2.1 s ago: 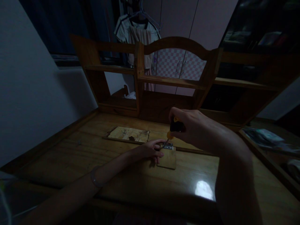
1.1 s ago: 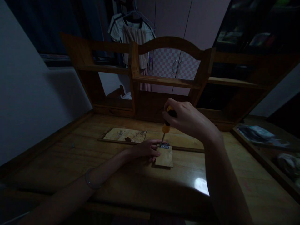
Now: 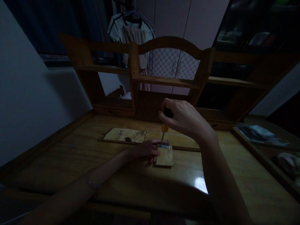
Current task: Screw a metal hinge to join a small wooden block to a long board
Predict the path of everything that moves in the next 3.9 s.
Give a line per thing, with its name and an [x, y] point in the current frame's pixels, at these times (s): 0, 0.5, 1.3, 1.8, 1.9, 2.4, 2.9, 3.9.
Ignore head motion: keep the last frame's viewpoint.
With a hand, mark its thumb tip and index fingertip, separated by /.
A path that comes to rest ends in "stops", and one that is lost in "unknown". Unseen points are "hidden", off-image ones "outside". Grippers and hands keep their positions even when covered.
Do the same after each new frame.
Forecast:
right hand: [162, 113]/[165, 112] [162, 112]/[163, 109] [155, 112]/[164, 108] [164, 110]/[168, 108] [163, 109]/[168, 108] [160, 108]/[160, 107] [163, 107]/[161, 106] [161, 111]/[160, 106]

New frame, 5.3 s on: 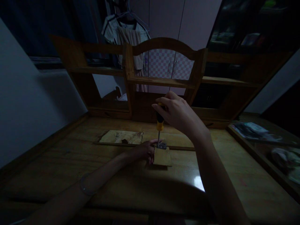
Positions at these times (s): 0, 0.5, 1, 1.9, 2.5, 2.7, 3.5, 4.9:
right hand: [157, 106]/[159, 106] [161, 107]/[159, 103] stops

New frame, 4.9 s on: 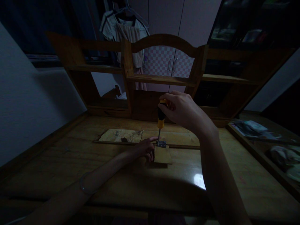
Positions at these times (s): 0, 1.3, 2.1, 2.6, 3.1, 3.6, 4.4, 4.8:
left hand: [156, 148]/[158, 138] [160, 151]/[161, 140] [160, 151]/[162, 143] [160, 151]/[163, 144] [160, 151]/[164, 143] [161, 151]/[163, 147] stops
right hand: [162, 106]/[161, 102] [165, 108]/[158, 101] [161, 107]/[159, 102] [159, 108]/[161, 105] [159, 108]/[165, 111] [157, 113]/[159, 109] stops

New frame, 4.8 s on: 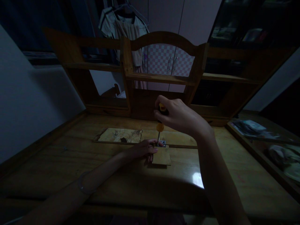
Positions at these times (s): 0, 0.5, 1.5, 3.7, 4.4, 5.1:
yellow and black screwdriver: [160, 124] [161, 124] [161, 123] [187, 131] [177, 129] [177, 127]
small wooden block: [162, 156] [161, 156] [162, 155] [163, 162] [161, 159] [163, 157]
right hand: [157, 113]/[157, 108] [157, 110]/[159, 107] [158, 112]/[158, 106] [186, 120]/[189, 117] [175, 121]/[176, 117] [175, 118]/[176, 114]

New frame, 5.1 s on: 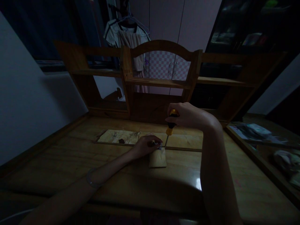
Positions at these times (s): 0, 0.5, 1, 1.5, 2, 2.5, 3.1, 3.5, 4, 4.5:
yellow and black screwdriver: [170, 128] [170, 128] [169, 128] [169, 129] [173, 130] [170, 129] [168, 129] [168, 129] [167, 130] [163, 127]
left hand: [159, 145]/[162, 143] [160, 147]/[165, 144] [153, 138]/[155, 132] [149, 160]/[156, 136] [151, 160]/[159, 139] [151, 160]/[159, 142] stops
right hand: [168, 120]/[169, 116] [168, 120]/[170, 116] [168, 120]/[170, 117] [167, 120]/[169, 117] [175, 120]/[176, 115] [173, 121]/[172, 115] [170, 122]/[170, 116] [170, 122]/[170, 116] [170, 122]/[170, 117] [161, 116]/[163, 114]

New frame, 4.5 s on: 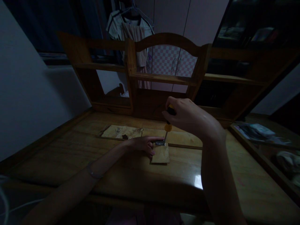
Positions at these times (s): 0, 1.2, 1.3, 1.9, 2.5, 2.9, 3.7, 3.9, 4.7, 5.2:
right hand: [167, 112]/[169, 111] [164, 106]/[168, 106] [166, 106]/[169, 106] [167, 107]/[167, 107] [165, 108]/[171, 108] [165, 108]/[170, 110] [165, 110]/[169, 109] [163, 109]/[170, 110] [166, 111]/[168, 111] [167, 111]/[169, 110]

